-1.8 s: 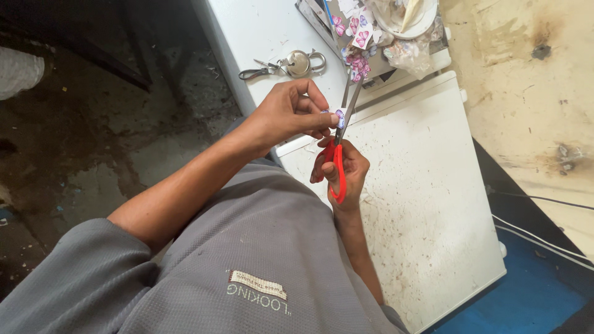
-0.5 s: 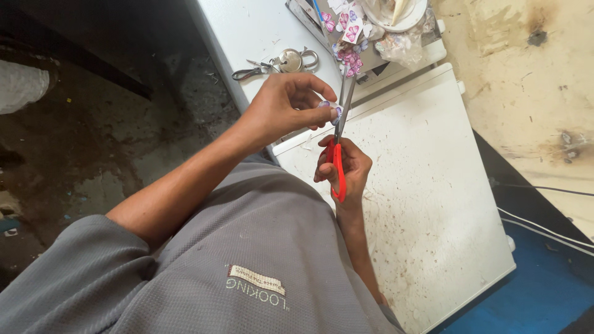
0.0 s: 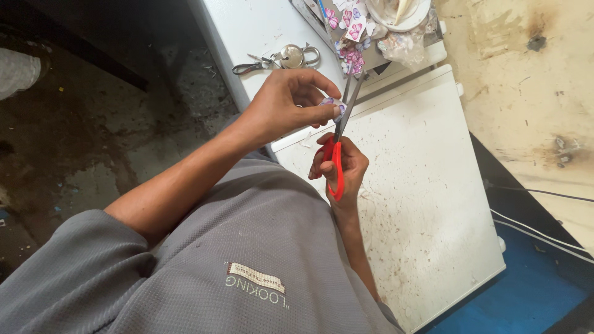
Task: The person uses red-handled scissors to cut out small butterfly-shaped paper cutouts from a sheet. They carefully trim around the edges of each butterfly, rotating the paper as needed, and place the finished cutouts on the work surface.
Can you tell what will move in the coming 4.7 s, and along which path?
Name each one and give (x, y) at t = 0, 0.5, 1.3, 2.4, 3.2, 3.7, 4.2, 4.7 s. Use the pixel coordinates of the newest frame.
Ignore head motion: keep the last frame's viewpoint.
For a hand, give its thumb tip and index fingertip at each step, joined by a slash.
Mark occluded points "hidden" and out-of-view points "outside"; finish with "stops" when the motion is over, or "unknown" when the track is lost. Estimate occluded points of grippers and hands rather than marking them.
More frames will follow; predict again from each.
purple paper butterfly: (335, 108) (333, 108) (339, 113) (331, 99) (356, 108) (352, 112) (353, 111) (353, 116)
left hand: (337, 112)/(335, 100) (337, 111)/(336, 98) (341, 120)/(336, 107) (334, 108)/(333, 80) (347, 119)/(352, 95) (343, 119)/(352, 98) (343, 115)/(347, 105) (342, 116)/(349, 107)
right hand: (327, 167)/(319, 142) (326, 168)/(318, 143) (333, 171)/(320, 143) (320, 170)/(317, 146) (339, 174)/(323, 145) (331, 177)/(321, 149) stops

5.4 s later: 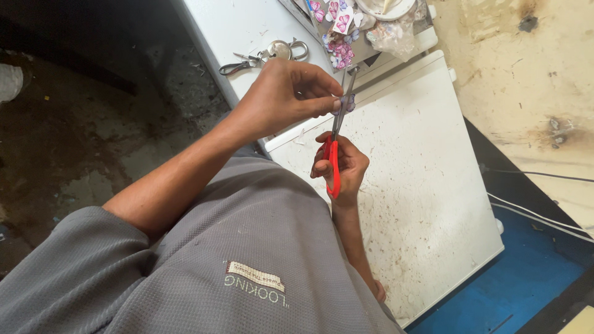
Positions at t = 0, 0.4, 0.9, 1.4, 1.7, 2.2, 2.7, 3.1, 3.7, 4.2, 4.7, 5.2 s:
red-handled scissors: (335, 135) (336, 135) (338, 152) (334, 146) stops
left hand: (336, 104)/(336, 93) (338, 105)/(335, 78) (336, 96)/(331, 71) (339, 116)/(340, 77) (339, 115)/(341, 84) (337, 113)/(347, 98) (338, 114)/(344, 98) (342, 111)/(343, 98) (338, 111)/(340, 99) (340, 116)/(339, 106) (339, 119)/(334, 113) (334, 114)/(336, 103)
right hand: (319, 166)/(319, 140) (319, 165)/(319, 140) (331, 182)/(319, 153) (324, 177)/(316, 150) (324, 174)/(318, 148) stops

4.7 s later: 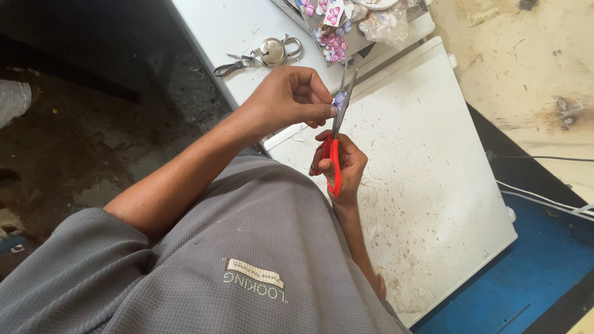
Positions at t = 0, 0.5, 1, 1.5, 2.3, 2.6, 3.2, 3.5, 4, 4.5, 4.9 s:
red-handled scissors: (335, 135) (332, 135) (331, 133) (332, 136) (329, 141) (331, 144) (330, 140) (328, 140) (324, 140) (327, 138) (329, 138)
purple paper butterfly: (339, 101) (337, 103) (337, 102) (338, 108) (338, 95) (337, 102) (337, 108) (334, 110) (329, 111) (333, 108) (335, 107)
left hand: (332, 111)/(326, 105) (326, 106)/(327, 95) (331, 104)/(327, 93) (330, 110)/(327, 102) (327, 93)/(328, 83) (325, 92)/(331, 79) (327, 110)/(340, 90) (326, 112)/(344, 92) (320, 115)/(340, 93) (323, 112)/(339, 89) (324, 106)/(335, 89)
right hand: (325, 163)/(318, 138) (321, 165)/(316, 139) (319, 164)/(316, 139) (325, 168)/(314, 142) (324, 174)/(312, 145) (324, 175)/(315, 149) (327, 173)/(314, 146) (325, 174)/(312, 147) (320, 175)/(311, 147) (327, 173)/(310, 146) (328, 172)/(312, 145)

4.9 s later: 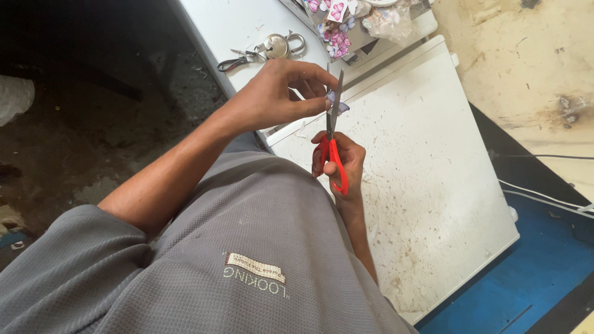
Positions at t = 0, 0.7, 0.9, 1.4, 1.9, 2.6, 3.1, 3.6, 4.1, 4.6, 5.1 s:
red-handled scissors: (330, 135) (335, 135) (335, 134) (337, 137) (336, 138) (391, 134) (393, 138) (394, 147) (390, 140) (391, 142) (393, 145)
purple paper butterfly: (337, 103) (338, 105) (338, 104) (337, 109) (333, 111) (325, 96) (317, 117) (315, 116) (311, 122) (313, 121) (323, 115)
left hand: (326, 102)/(337, 85) (329, 106)/(336, 92) (329, 105)/(335, 92) (334, 111)/(342, 98) (334, 115)/(339, 103) (344, 109)/(336, 102) (352, 136)/(349, 130) (352, 138)/(346, 132) (352, 142)/(355, 135) (356, 143)/(360, 137) (369, 133)/(373, 125)
right hand: (330, 169)/(313, 142) (333, 168)/(317, 141) (332, 168)/(317, 141) (333, 172)/(319, 143) (326, 173)/(318, 144) (351, 136)/(372, 124) (358, 138)/(380, 129) (360, 143)/(384, 134) (360, 144)/(371, 131) (357, 144)/(383, 135) (365, 142)/(392, 142)

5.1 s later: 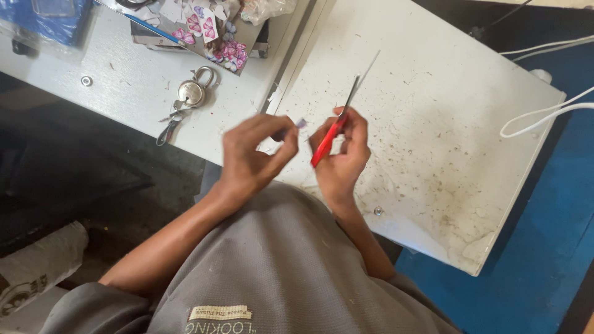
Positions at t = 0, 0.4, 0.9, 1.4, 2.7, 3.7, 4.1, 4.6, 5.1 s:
red-handled scissors: (343, 113) (374, 118) (365, 134) (365, 132) (361, 107) (366, 144) (370, 138) stops
purple paper butterfly: (301, 123) (274, 80) (156, 15) (159, 7) stops
white paper piece with pink butterfly: (209, 29) (209, 29) (209, 29) (176, 38) (338, 147) (240, 97) (237, 84) (238, 81) (241, 75)
left hand: (293, 130)/(291, 122) (259, 90)/(262, 87) (142, 28)/outside (196, 47)/(185, 50) (326, 147)/(336, 126) (237, 105)/(231, 107) (236, 97)/(230, 96) (237, 93)/(231, 91) (241, 88)/(234, 87)
right hand: (320, 129)/(340, 112) (347, 135)/(362, 122) (349, 139)/(354, 138) (349, 138)/(353, 139) (332, 133)/(352, 109) (354, 156)/(376, 144) (356, 149)/(379, 137) (357, 148)/(381, 136) (357, 150)/(382, 132)

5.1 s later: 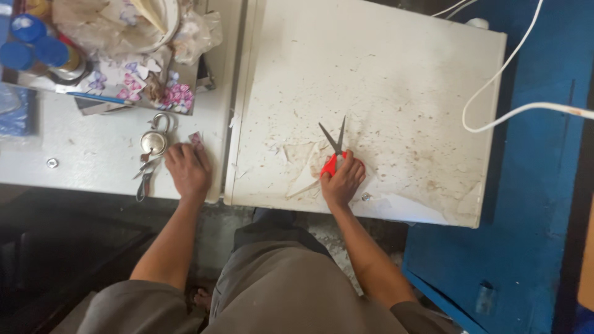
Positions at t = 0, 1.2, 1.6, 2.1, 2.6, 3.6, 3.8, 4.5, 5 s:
red-handled scissors: (338, 153) (342, 140) (302, 143) (323, 132) (320, 150) (356, 160) (350, 160) (356, 155) (354, 155)
white paper piece with pink butterfly: (196, 139) (192, 140) (190, 148) (188, 149) (189, 141) (345, 114) (344, 115) (345, 123) (344, 123)
left hand: (200, 148)/(193, 149) (195, 148)/(189, 149) (194, 155)/(188, 154) (195, 157)/(188, 159) (193, 150)/(186, 150) (340, 124)/(331, 101) (340, 124)/(327, 108) (342, 132)/(336, 110) (342, 133)/(337, 110)
right hand: (331, 170)/(349, 149) (330, 150)/(347, 138) (298, 167)/(307, 145) (314, 153)/(324, 137) (311, 171)/(321, 151) (346, 182)/(342, 164) (344, 183)/(337, 166) (355, 177)/(342, 166) (349, 177)/(337, 163)

